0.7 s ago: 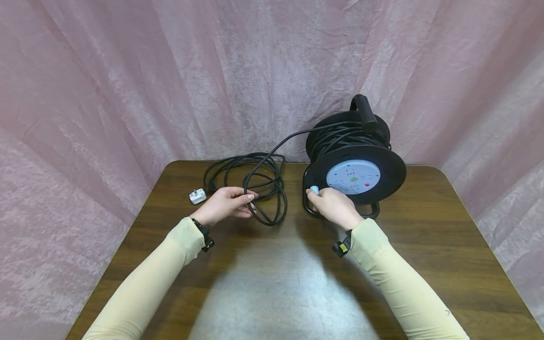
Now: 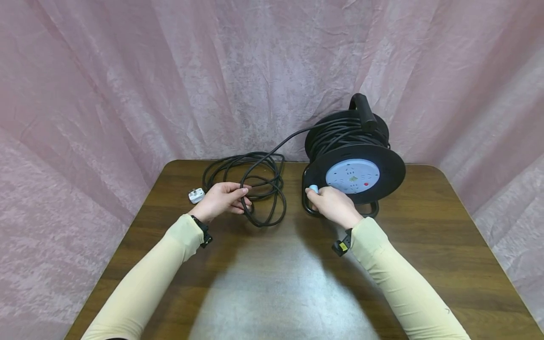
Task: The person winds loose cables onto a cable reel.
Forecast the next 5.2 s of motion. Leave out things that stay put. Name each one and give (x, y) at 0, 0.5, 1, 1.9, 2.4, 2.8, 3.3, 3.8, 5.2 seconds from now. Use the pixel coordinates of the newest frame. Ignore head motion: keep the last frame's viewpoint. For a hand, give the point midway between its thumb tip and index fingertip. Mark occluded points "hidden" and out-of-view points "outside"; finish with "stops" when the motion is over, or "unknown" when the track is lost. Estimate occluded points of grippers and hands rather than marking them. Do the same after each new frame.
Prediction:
left hand: (247, 190) (247, 194) (249, 194) (252, 189) (251, 185) (253, 182) (254, 183) (256, 185) (260, 183)
right hand: (308, 199) (307, 196) (306, 193) (312, 188) (314, 185) (316, 183) (321, 178) (326, 173) (355, 165)

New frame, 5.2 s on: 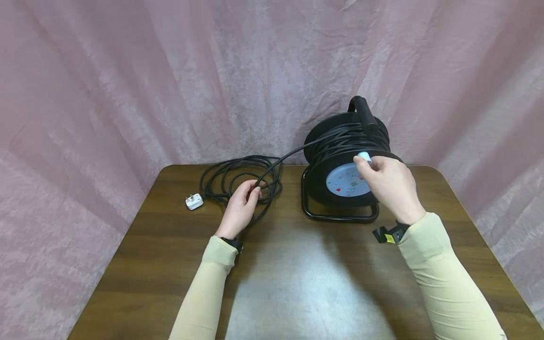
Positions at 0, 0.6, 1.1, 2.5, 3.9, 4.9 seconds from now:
left hand: (259, 187) (262, 191) (264, 197) (236, 165) (207, 168) (209, 170)
right hand: (356, 168) (366, 170) (368, 169) (383, 172) (392, 182) (392, 194)

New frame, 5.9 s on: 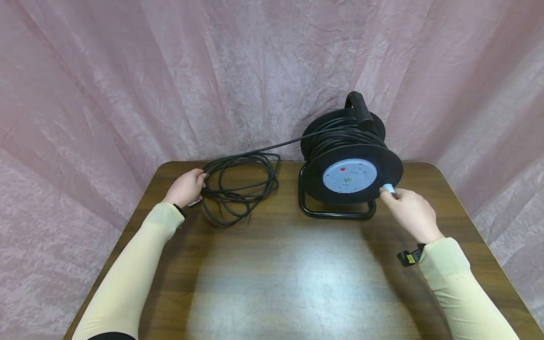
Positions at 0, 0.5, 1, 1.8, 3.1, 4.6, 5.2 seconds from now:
left hand: (204, 176) (207, 176) (208, 176) (204, 173) (211, 175) (219, 173) (221, 173)
right hand: (387, 199) (382, 201) (377, 204) (371, 207) (357, 211) (343, 213) (340, 214)

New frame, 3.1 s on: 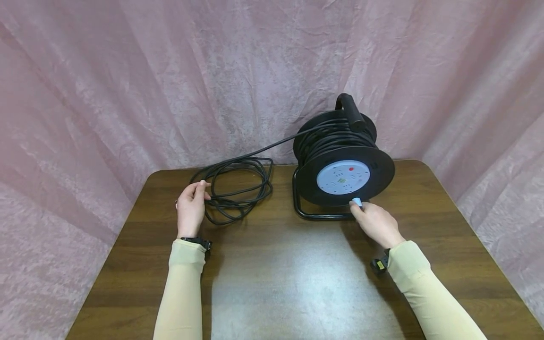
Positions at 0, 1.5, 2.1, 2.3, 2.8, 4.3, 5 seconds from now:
left hand: (204, 182) (211, 180) (214, 180) (214, 181) (214, 181) (221, 185) (226, 191)
right hand: (352, 211) (338, 214) (335, 215) (335, 216) (334, 214) (320, 213) (314, 210)

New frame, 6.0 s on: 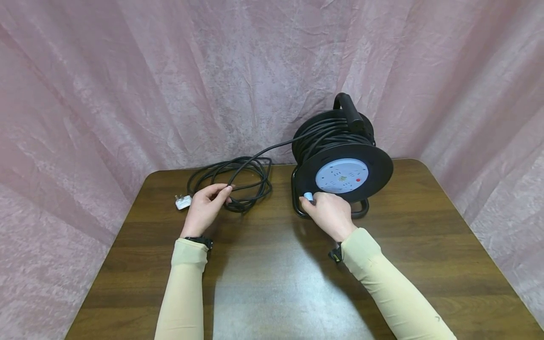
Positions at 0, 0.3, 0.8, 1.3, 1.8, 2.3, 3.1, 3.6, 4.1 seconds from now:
left hand: (230, 187) (232, 188) (232, 189) (235, 189) (239, 191) (243, 191) (249, 196) (249, 197) (246, 193)
right hand: (307, 205) (306, 204) (305, 202) (303, 200) (303, 197) (302, 195) (303, 190) stops

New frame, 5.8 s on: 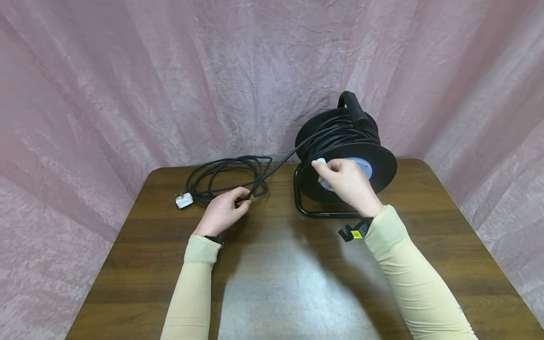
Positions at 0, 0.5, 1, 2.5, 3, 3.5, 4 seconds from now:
black cable with white plug: (229, 179) (229, 179) (228, 180) (226, 183) (224, 182) (219, 186) (219, 187)
right hand: (315, 172) (321, 169) (328, 165) (343, 162) (343, 162) (348, 161) (348, 161)

